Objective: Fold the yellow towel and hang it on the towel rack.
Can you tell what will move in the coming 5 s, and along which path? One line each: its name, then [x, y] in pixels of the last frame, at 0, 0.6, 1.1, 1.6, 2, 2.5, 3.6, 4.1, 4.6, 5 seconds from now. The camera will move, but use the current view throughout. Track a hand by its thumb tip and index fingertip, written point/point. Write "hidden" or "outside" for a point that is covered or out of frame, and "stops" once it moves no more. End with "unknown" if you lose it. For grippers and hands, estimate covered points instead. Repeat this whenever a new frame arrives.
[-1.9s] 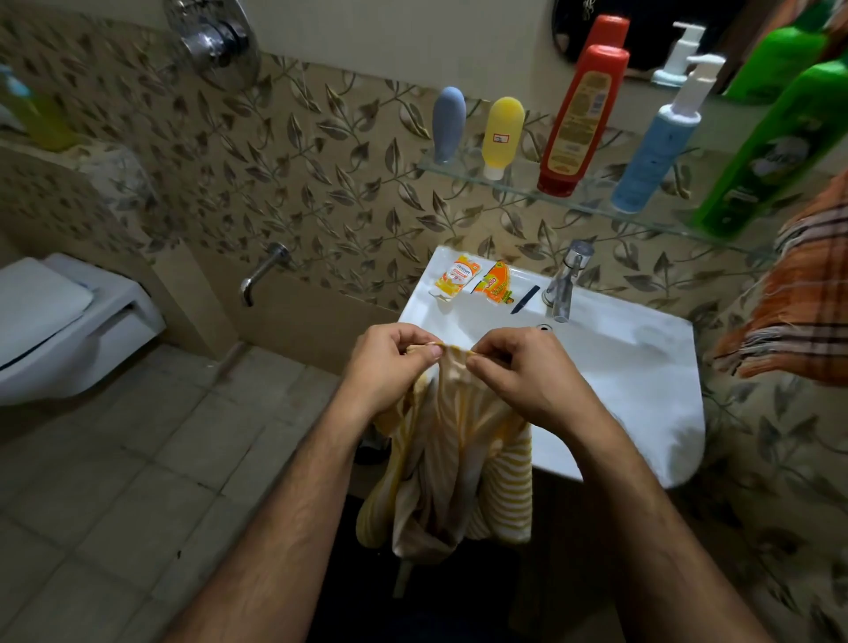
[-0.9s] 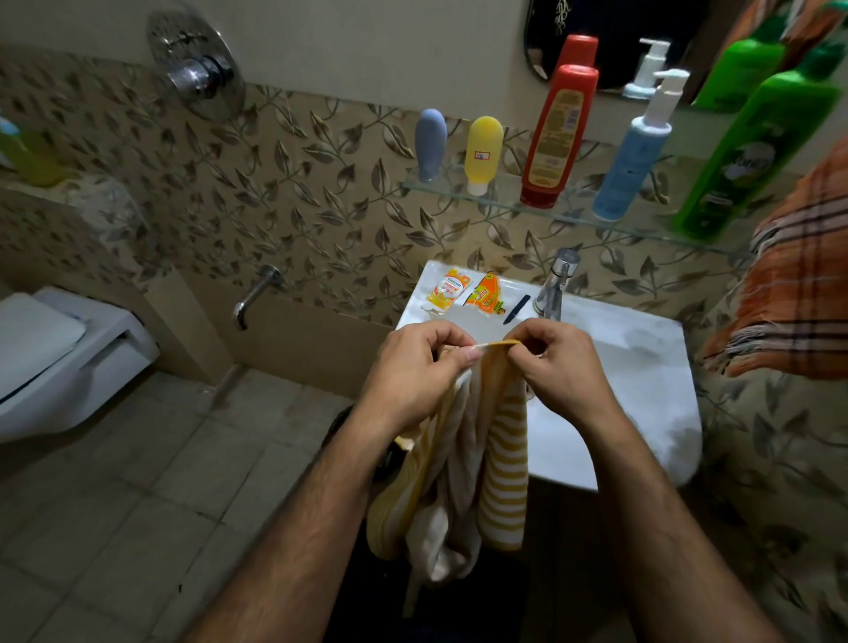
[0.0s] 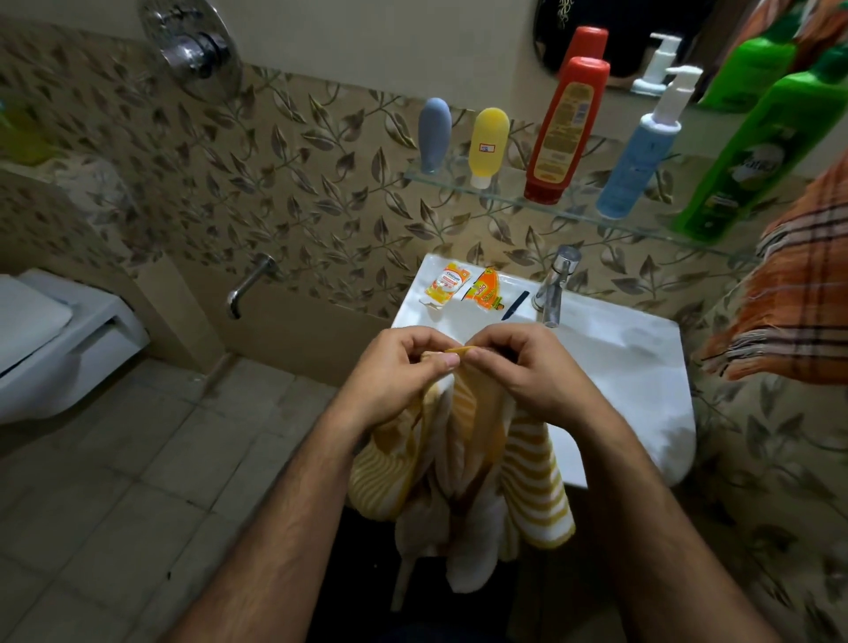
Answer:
yellow and white striped towel: [461, 461] [448, 458] [448, 447] [438, 468] [445, 457] [436, 459] [441, 485] [378, 477] [316, 458] [285, 459]
left hand: [455, 360]/[464, 349] [426, 336]/[426, 342] [420, 359]/[412, 337] [452, 368]/[447, 367] [436, 354]/[430, 355] [458, 360]/[436, 351] [432, 351]/[449, 353] [377, 354]/[382, 353] [337, 343]/[342, 341] [298, 303]/[304, 304]
right hand: [466, 352]/[463, 359] [494, 380]/[488, 392] [488, 343]/[478, 352] [489, 367]/[484, 366] [498, 366]/[497, 377] [470, 362]/[466, 361] [440, 354]/[444, 376] [374, 377]/[387, 376] [343, 398]/[342, 399] [306, 395]/[304, 402]

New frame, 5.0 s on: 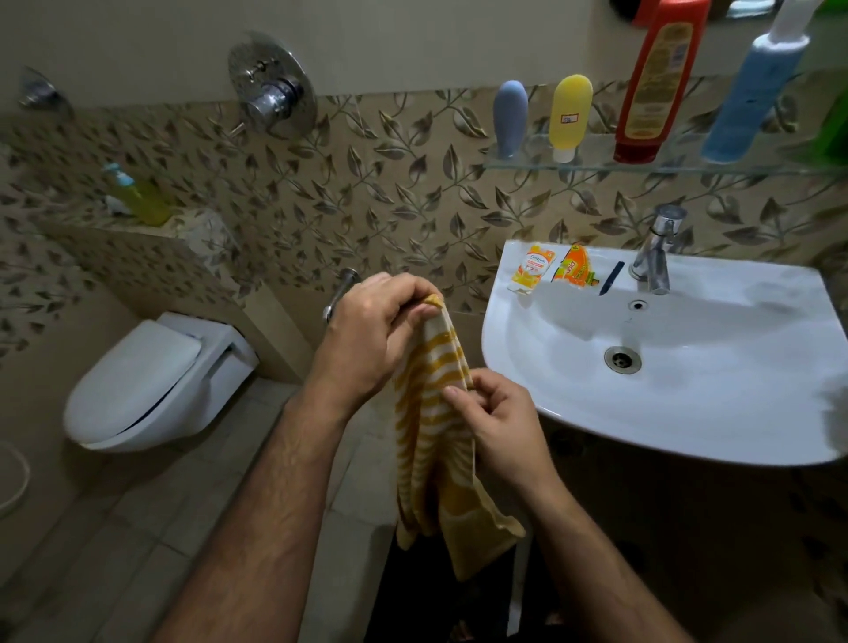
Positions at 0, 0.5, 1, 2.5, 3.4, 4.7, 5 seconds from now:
yellow and white striped towel: [437, 444] [459, 431] [476, 418] [558, 418] [557, 428] [584, 442] [580, 447]
left hand: [432, 299]/[434, 300] [365, 289]/[370, 287] [382, 294]/[383, 294] [450, 295]/[457, 284] [517, 360]/[496, 304] [483, 355]/[487, 345] [522, 366]/[512, 322]
right hand: [442, 386]/[440, 392] [485, 372]/[481, 385] [508, 334]/[514, 349] [578, 377]/[584, 389] [549, 340]/[551, 348] [583, 347]/[586, 360] [559, 347]/[565, 353]

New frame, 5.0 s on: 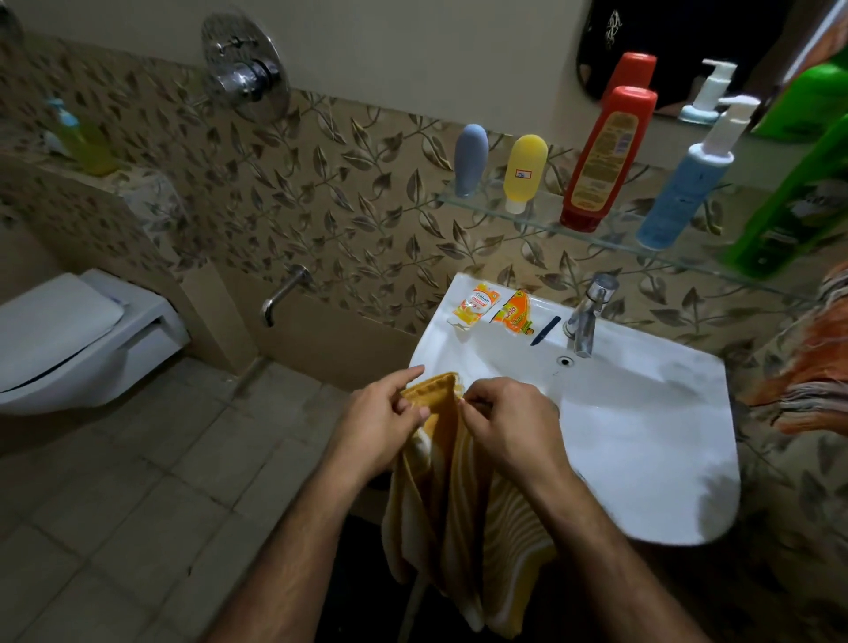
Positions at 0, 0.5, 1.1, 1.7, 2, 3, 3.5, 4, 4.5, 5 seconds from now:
yellow and white striped towel: [461, 504] [437, 496] [449, 479] [463, 500] [460, 511] [418, 475] [426, 467] [430, 473] [422, 488] [409, 522]
left hand: [425, 409]/[425, 362] [446, 406]/[454, 398] [390, 360]/[398, 351] [405, 416]/[411, 390] [445, 439]/[445, 365] [399, 378]/[408, 375] [376, 364]/[388, 361] [374, 375]/[382, 382] [371, 414]/[370, 386] [362, 407]/[364, 404]
right hand: [462, 397]/[468, 404] [452, 425]/[463, 424] [479, 423]/[473, 425] [497, 406]/[494, 415] [472, 421]/[472, 426] [508, 434]/[495, 437] [510, 425]/[496, 407] [504, 423]/[501, 403] [505, 427]/[503, 419] [434, 445]/[418, 438]

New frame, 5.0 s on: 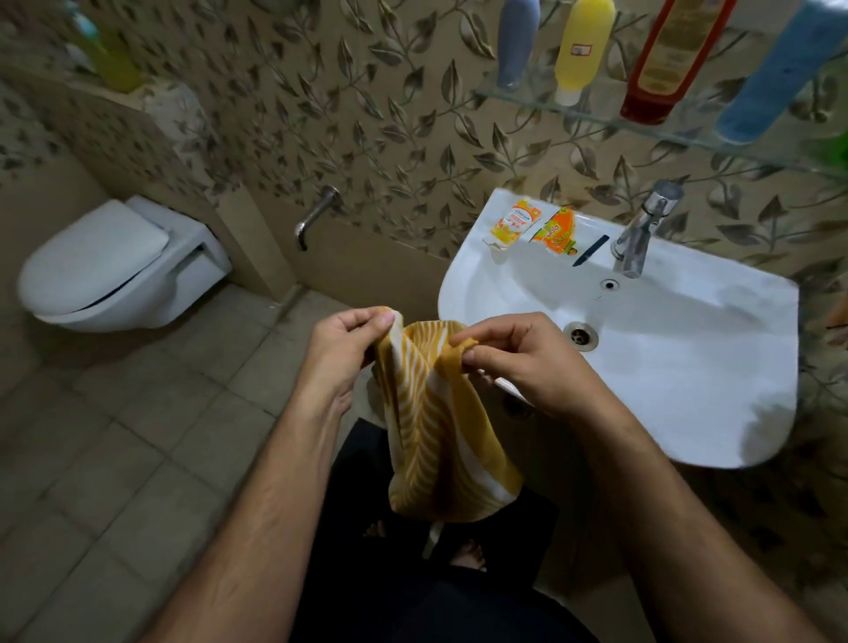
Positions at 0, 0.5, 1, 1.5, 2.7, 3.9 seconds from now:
yellow and white striped towel: [437, 424] [394, 405] [369, 413] [324, 370] [323, 346] [276, 336]
left hand: [392, 317]/[393, 315] [386, 316]/[389, 304] [344, 306]/[361, 293] [259, 209]/[266, 203] [205, 226]/[205, 217] [128, 208]/[135, 198]
right hand: [464, 353]/[447, 344] [384, 323]/[394, 323] [344, 304]/[366, 310] [350, 347]/[422, 353] [502, 331]/[497, 345] [435, 289]/[433, 255]

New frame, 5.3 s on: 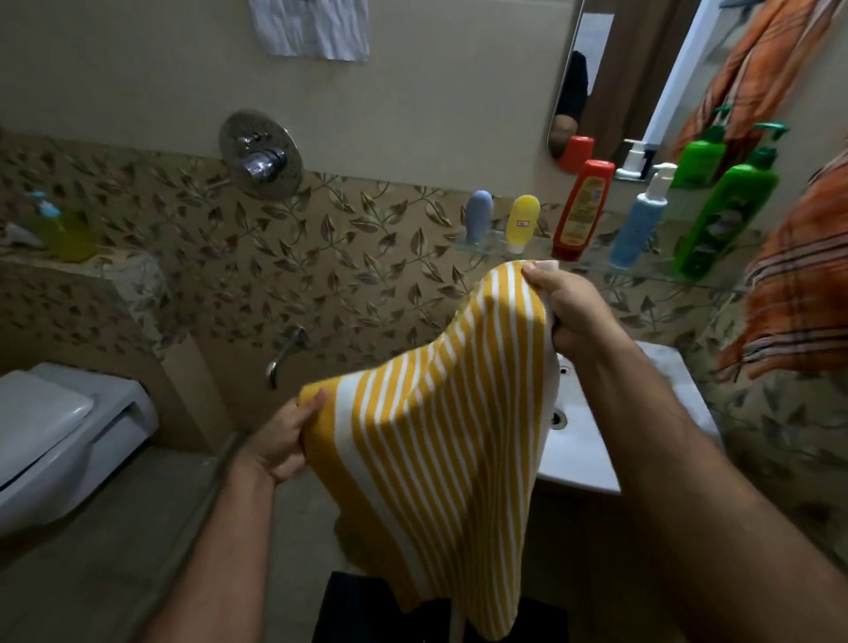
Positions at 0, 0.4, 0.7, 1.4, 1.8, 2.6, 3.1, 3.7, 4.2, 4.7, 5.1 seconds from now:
yellow and white striped towel: [448, 444] [462, 426] [470, 373] [454, 395] [429, 402] [409, 405] [408, 356] [435, 412] [395, 420] [386, 406] [377, 409]
left hand: [328, 394]/[356, 392] [372, 393]/[380, 386] [373, 298]/[385, 306] [340, 296]/[349, 305] [312, 283]/[319, 291] [282, 262]/[289, 273] [155, 228]/[251, 231] [335, 401]/[344, 388] [322, 328]/[331, 334] [285, 314]/[290, 321] [248, 313]/[259, 326]
right hand: [518, 269]/[507, 275] [552, 258]/[544, 263] [609, 183]/[583, 199] [548, 339]/[514, 344] [558, 290]/[526, 297] [531, 314]/[508, 311] [525, 239]/[512, 239] [511, 288]/[508, 292] [505, 340]/[488, 341] [483, 319]/[469, 327] [471, 305]/[460, 310]

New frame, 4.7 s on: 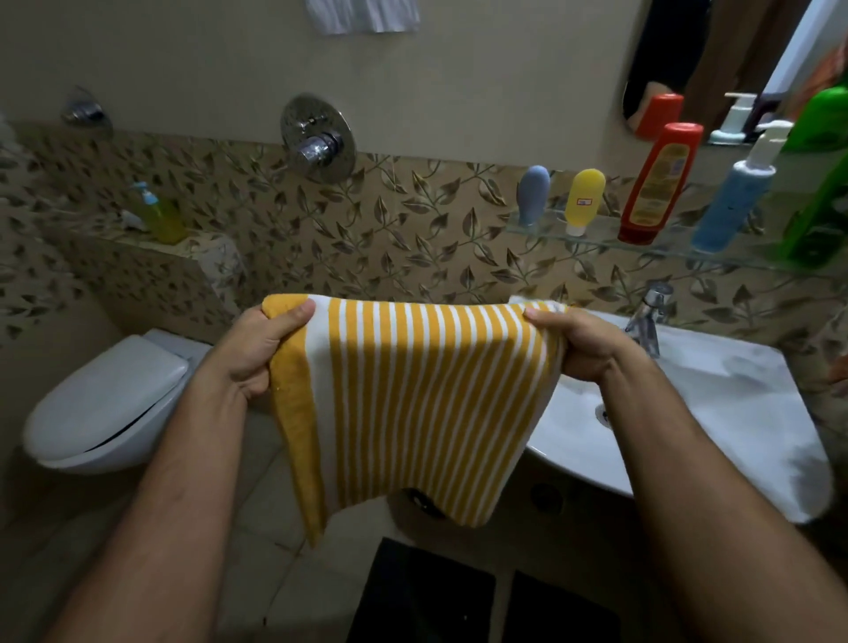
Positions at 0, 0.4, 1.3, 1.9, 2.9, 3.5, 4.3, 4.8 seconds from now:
yellow and white striped towel: [411, 398] [402, 400] [397, 371] [389, 343] [442, 283] [438, 258] [499, 297] [485, 313]
left hand: [314, 302]/[322, 308] [280, 300]/[294, 312] [277, 291]/[282, 291] [261, 258]/[255, 260] [267, 133]/[262, 157] [253, 140]/[288, 143] [401, 229]/[404, 234] [397, 225]/[400, 235]
right hand: [518, 313]/[507, 318] [507, 296]/[496, 301] [499, 277]/[494, 264] [492, 258]/[506, 226] [597, 113]/[612, 90] [549, 191]/[545, 186] [604, 196]/[596, 206] [595, 260]/[581, 263]

